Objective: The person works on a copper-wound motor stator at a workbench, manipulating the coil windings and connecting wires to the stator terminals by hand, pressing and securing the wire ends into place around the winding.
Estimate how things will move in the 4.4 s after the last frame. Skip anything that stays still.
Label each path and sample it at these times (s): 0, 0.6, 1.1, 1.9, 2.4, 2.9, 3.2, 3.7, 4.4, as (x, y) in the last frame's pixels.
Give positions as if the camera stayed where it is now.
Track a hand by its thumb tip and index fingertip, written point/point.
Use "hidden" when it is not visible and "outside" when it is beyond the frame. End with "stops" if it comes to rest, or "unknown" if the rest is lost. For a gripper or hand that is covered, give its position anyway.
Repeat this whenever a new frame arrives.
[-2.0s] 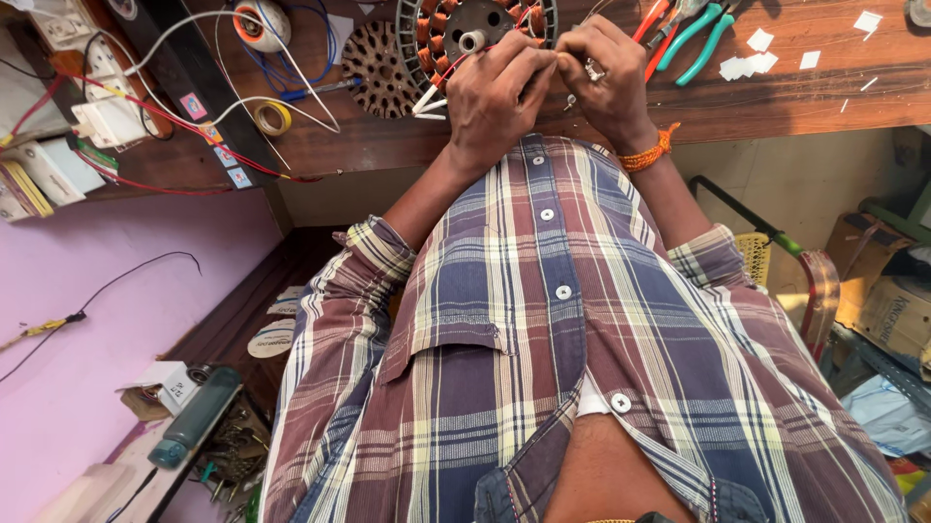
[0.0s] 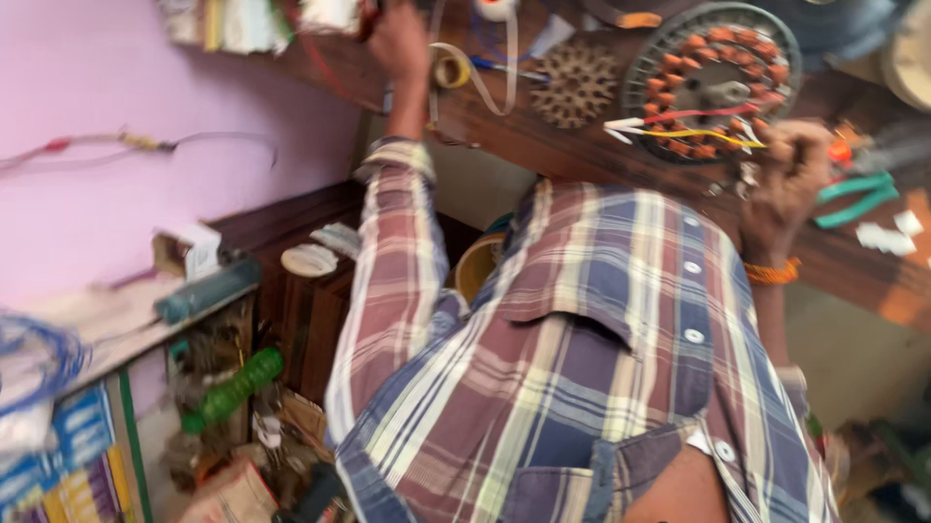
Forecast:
yellow lead wire: (706, 135) (704, 132) (727, 127) (698, 125) (697, 126) (693, 127) (696, 124) (702, 130) (714, 135)
left hand: outside (671, 158)/(687, 143) (716, 137)/(726, 119) (714, 125)/(710, 121) (714, 126)/(712, 122) (714, 127)/(710, 122) (717, 128)/(719, 118) (723, 134)/(723, 125) (726, 137)/(723, 132)
right hand: (778, 136)/(773, 143) (756, 129)/(766, 133) (749, 125)/(787, 101) (730, 148)/(738, 122) (725, 145)/(740, 117) (731, 149)/(737, 125) (750, 138)/(758, 115) (757, 144)/(766, 134) (736, 145)/(756, 135)

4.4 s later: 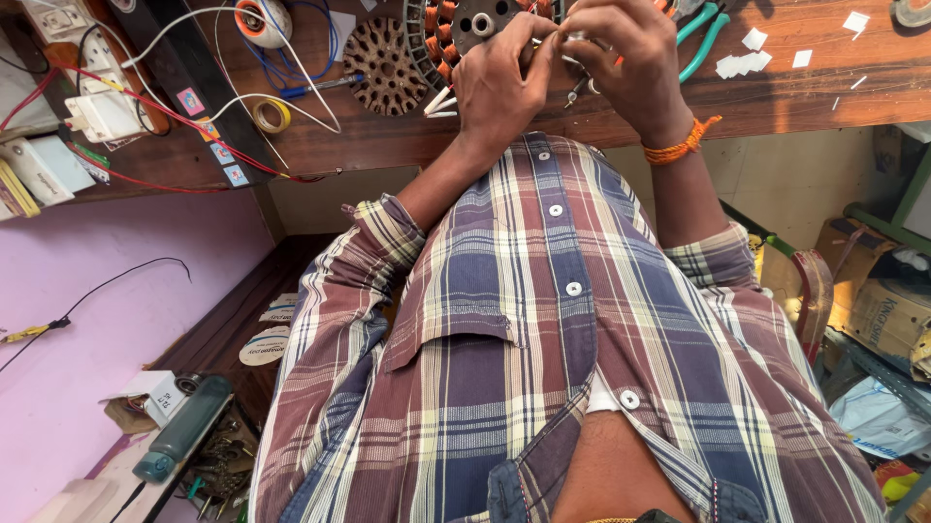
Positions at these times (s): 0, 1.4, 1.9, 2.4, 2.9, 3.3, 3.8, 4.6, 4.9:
yellow lead wire: (541, 41) hidden hidden hidden hidden (529, 59) (523, 56) outside outside
left hand: (554, 36)/(549, 33) (543, 57)/(556, 31) (552, 51)/(554, 30) (558, 47)/(556, 35) (541, 62)/(549, 48) (548, 59)/(542, 48) (509, 71)/(498, 51) outside (533, 67)/(530, 20)
right hand: (567, 40)/(577, 21) (587, 39)/(571, 39) (576, 42)/(581, 32) (580, 44)/(578, 44) (563, 65)/(573, 35) (566, 50)/(572, 48) (602, 38)/(583, 52) (608, 64)/(609, 66) (604, 88)/(611, 86)

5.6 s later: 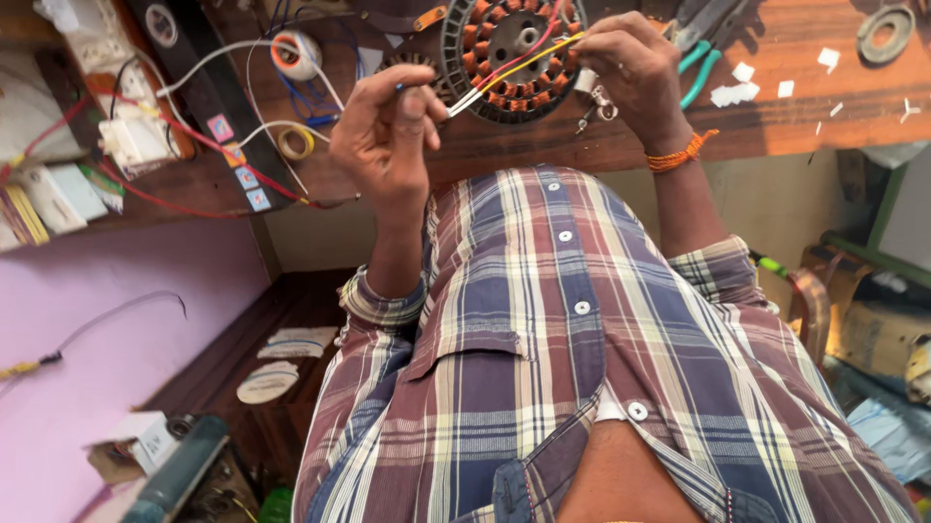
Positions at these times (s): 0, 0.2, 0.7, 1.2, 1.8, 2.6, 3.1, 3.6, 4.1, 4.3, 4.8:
yellow lead wire: (532, 58) (530, 54) (535, 44) (535, 44) (535, 42) (547, 28) (548, 42) (566, 38) (569, 47) (573, 44) (589, 35)
blue lead wire: (400, 87) (404, 75) (417, 66) (426, 65) (441, 61) (469, 55) (495, 72) hidden hidden hidden hidden
left hand: (415, 91)/(420, 71) (416, 80)/(424, 59) (431, 69)/(436, 47) (438, 64)/(445, 50) (453, 62)/(460, 46) (479, 58)/(484, 41) (504, 77)/(507, 61) (570, 82)/(579, 61) (571, 81)/(576, 63) (564, 74)/(564, 47) (581, 62)/(602, 36)
right hand: (578, 58)/(583, 44) (586, 42)/(591, 37) (582, 39)/(595, 24) (591, 41)/(621, 14) (592, 35)/outside (579, 42)/(617, 2) (559, 54)/(574, 40) (640, 32)/(639, 29) (630, 46)/(631, 45) (637, 48)/(636, 48) (641, 57)/(639, 56)

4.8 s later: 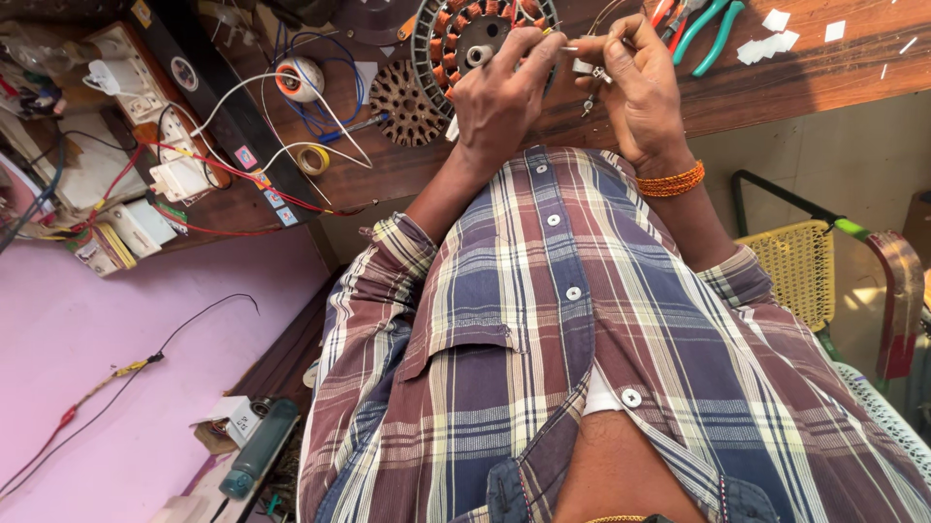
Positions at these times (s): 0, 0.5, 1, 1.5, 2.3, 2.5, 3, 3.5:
small white insulating sleeve: (570, 49) (594, 62) hidden hidden hidden hidden hidden hidden
left hand: (546, 58)/(560, 29) (562, 63)/(577, 35) (568, 58)/(580, 35) (571, 61)/(582, 38) (564, 69)/(582, 46) (566, 60)/(579, 35) (578, 61)/(584, 46) (572, 68)/(574, 48)
right hand: (614, 40)/(613, 38) (625, 41)/(626, 41) (624, 54)/(627, 52) (618, 65)/(621, 67) (604, 26)/(609, 21) (582, 49)/(589, 42) (580, 90)/(601, 78) (594, 43)/(597, 43)

